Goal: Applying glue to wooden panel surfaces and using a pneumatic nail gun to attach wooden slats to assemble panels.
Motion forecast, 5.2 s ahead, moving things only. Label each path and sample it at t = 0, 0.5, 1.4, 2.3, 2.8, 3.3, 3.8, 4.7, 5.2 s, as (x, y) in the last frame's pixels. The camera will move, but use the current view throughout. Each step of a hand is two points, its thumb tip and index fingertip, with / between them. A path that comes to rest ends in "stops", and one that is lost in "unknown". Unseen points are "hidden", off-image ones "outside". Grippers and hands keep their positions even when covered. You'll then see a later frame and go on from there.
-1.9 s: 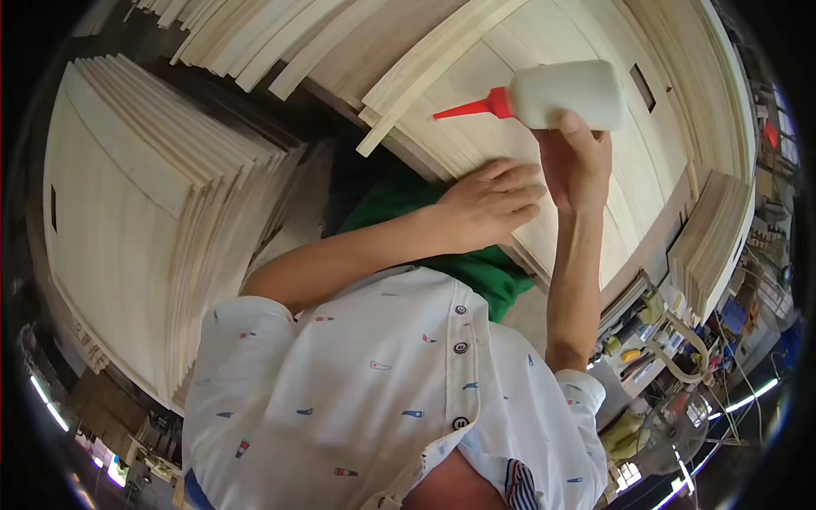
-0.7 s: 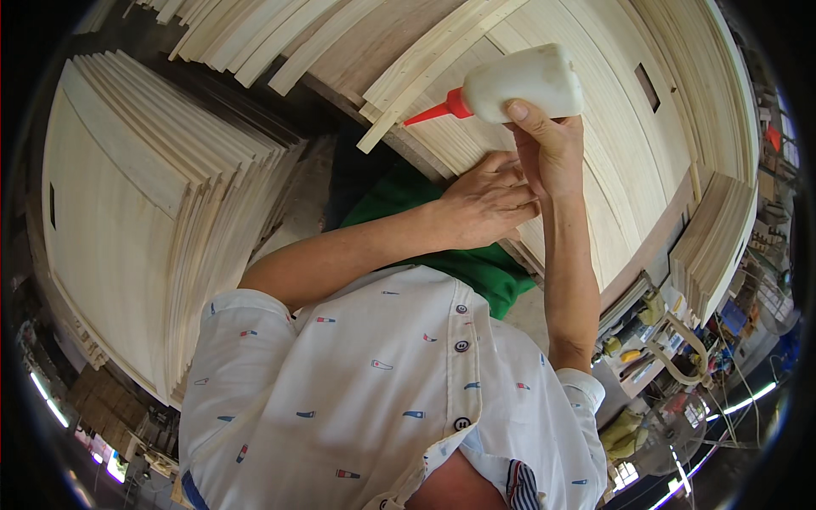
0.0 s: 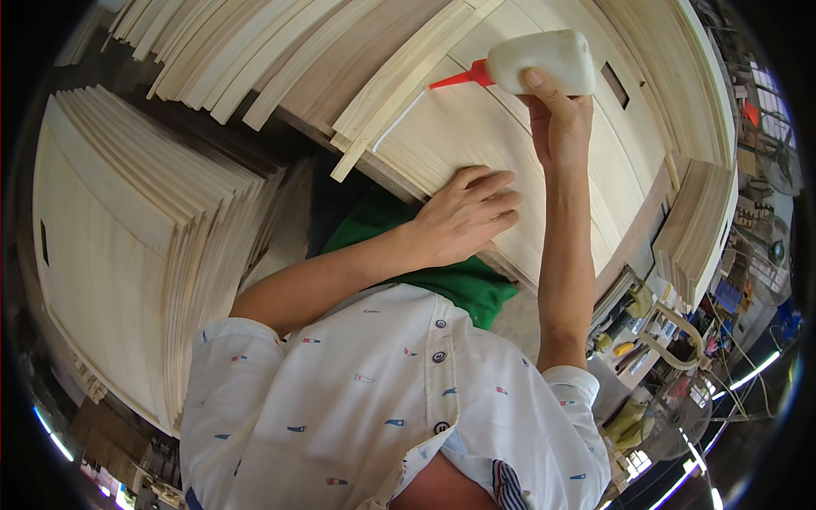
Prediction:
white glue bottle with red nozzle: (533, 62) (560, 38) (595, 6) outside outside (638, 30) (671, 93) (689, 181) (685, 199)
left hand: (489, 244)/(512, 216) (489, 242)/(514, 216) (485, 253)/(511, 221) (479, 258)/(507, 224) (480, 255)/(505, 224) (477, 253)/(503, 222) (475, 251)/(496, 217) (467, 243)/(487, 209) (470, 241)/(488, 206)
right hand: (532, 68)/(540, 47) (561, 38)/(564, 24) (597, 3)/outside outside outside (632, 21)/(641, 24) (669, 86)/(673, 86) (694, 178)/(701, 185) (689, 197)/(695, 199)

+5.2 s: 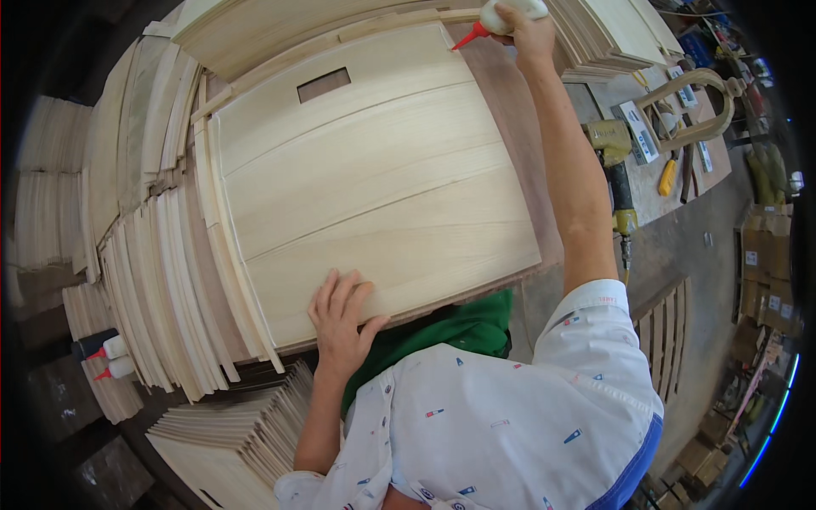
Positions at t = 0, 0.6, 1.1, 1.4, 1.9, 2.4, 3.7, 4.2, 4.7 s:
white glue bottle with red nozzle: (507, 13) (541, 56) (565, 103) (577, 129) (601, 186) (613, 225) (341, 291) (502, 250) (599, 232)
left hand: (387, 319)/(368, 288) (382, 314)/(365, 282) (380, 312)/(364, 279) (379, 309)/(363, 276) (376, 303)/(361, 272) (350, 299)/(345, 267) (265, 263)/(260, 224) (260, 263)/(254, 222) (257, 267)/(252, 227)
right hand: (504, 6)/outside (539, 51)/(544, 38) (567, 97)/(570, 83) (581, 121)/(585, 104) (601, 188)/(607, 166) (621, 239)/(620, 212) (337, 296)/(345, 255) (492, 268)/(506, 226) (593, 245)/(610, 216)

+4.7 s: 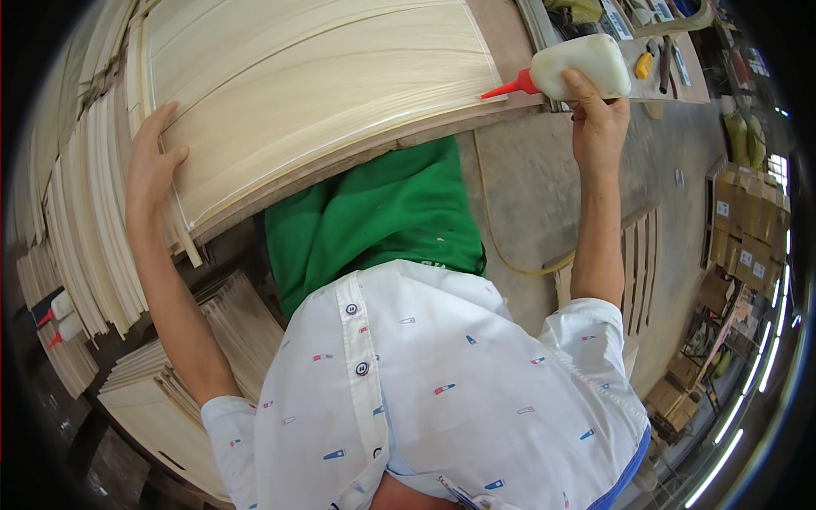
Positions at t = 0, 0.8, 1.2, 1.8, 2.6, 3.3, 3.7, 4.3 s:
white glue bottle with red nozzle: (574, 69) outside outside outside stops
long pale wooden slat: hidden hidden hidden hidden (165, 88) (200, 100) (193, 108) (200, 110)
left hand: (176, 149)/(173, 105) (183, 157)/(174, 122) (197, 151)/(188, 117) (117, 61)/(112, 52) (162, 213)/(168, 198) (218, 226)/(177, 207) (206, 234)/(172, 216) (208, 232)/(182, 209)
right hand: (569, 72)/(584, 52) outside outside outside (179, 69)/(187, 51) (164, 99)/(176, 70) (161, 108)/(173, 77) (320, 39)/(314, 28)

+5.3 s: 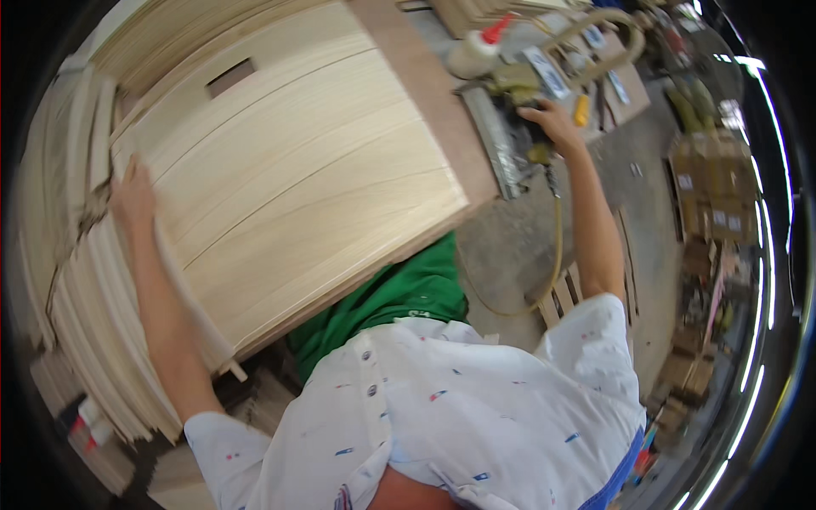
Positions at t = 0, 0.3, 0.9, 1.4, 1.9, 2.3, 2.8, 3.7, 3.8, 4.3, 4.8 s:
long pale wooden slat: (166, 261) (187, 256) (179, 256) stops
olive-green pneumatic nail gun: (515, 117) (533, 117) (182, 66) (159, 98) (179, 107) (306, 188) (277, 304) (229, 337) (225, 338) (216, 170) (157, 125)
left hand: (148, 168)/(143, 157) (168, 156)/(161, 148) (164, 155)/(149, 148) (160, 159)/(147, 148) (160, 163)/(146, 155) (177, 217)/(149, 206) (200, 268)/(170, 252) (197, 265)/(174, 244) (199, 267)/(175, 247) (197, 282)/(168, 266) (201, 289)/(172, 269)
right hand: (523, 111)/(525, 110) (555, 126)/(554, 118) (182, 67)/(200, 50) (140, 95)/(147, 89) (166, 102)/(182, 87) (321, 206)/(335, 185) (294, 311)/(299, 284) (253, 340)/(241, 311) (253, 340)/(241, 313) (217, 176)/(234, 155) (138, 113)/(149, 107)

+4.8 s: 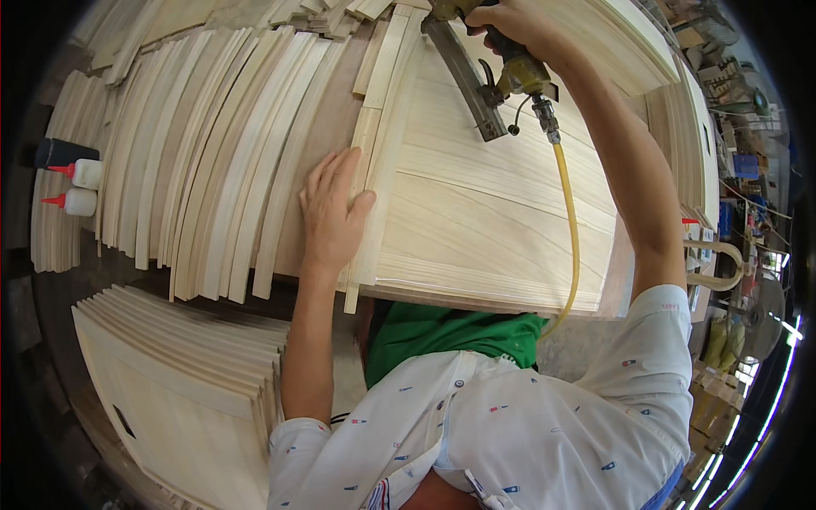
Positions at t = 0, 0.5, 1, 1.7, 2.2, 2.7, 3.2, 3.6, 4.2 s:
olive-green pneumatic nail gun: (488, 48) (484, 70) (486, 96) (477, 126) (470, 155) (454, 203) (566, 225) (647, 295) (658, 294)
left hand: (368, 196)/(355, 152) (366, 196)/(354, 153) (369, 193)/(356, 149) (372, 189)/(357, 146) (372, 185)/(357, 143) (373, 185)/(359, 144) (368, 183)/(354, 143) (358, 179)/(345, 146) (612, 322)/(617, 265)
right hand: (475, 18)/(479, 24) (473, 46)/(477, 47) (479, 80)/(485, 79) (467, 114)/(482, 114) (466, 158)/(482, 149) (462, 233)/(475, 217) (566, 250)/(574, 239) (650, 299)/(652, 295) (659, 316)/(649, 291)

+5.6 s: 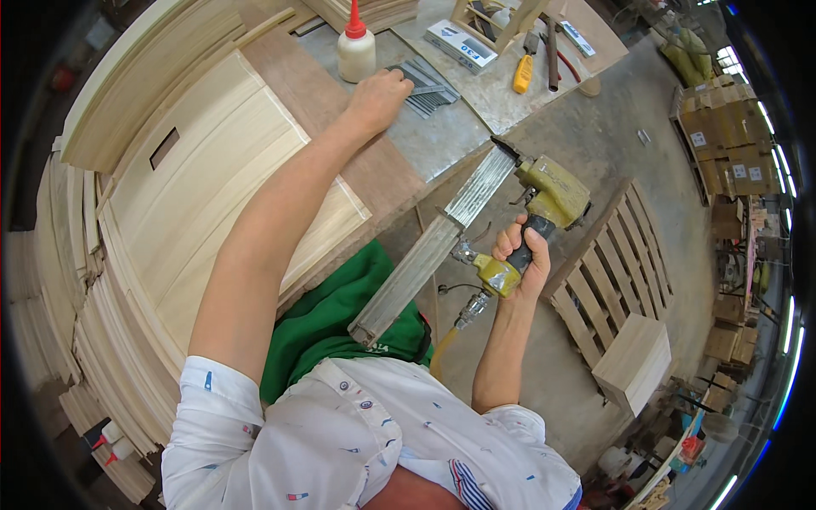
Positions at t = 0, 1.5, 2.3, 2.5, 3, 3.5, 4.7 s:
olive-green pneumatic nail gun: (523, 219) (473, 147) (329, 107) (244, 197) (210, 184) (225, 187) (234, 219)
strip of metal nails: (421, 92) (399, 125) (227, 176) (241, 162) (209, 183) (224, 164) hidden
left hand: (400, 92)/(402, 92) (399, 159)/(387, 145) (279, 223)/(235, 200) (313, 378)/(286, 365) (306, 375)/(295, 367) (310, 370)/(296, 366) (227, 314)/(191, 312)
right hand: (533, 233)/(523, 218) (492, 157)/(472, 147) (375, 101)/(345, 101) (321, 120)/(303, 123) (264, 148)/(255, 150) (282, 130)/(271, 134) (267, 237)/(255, 215)

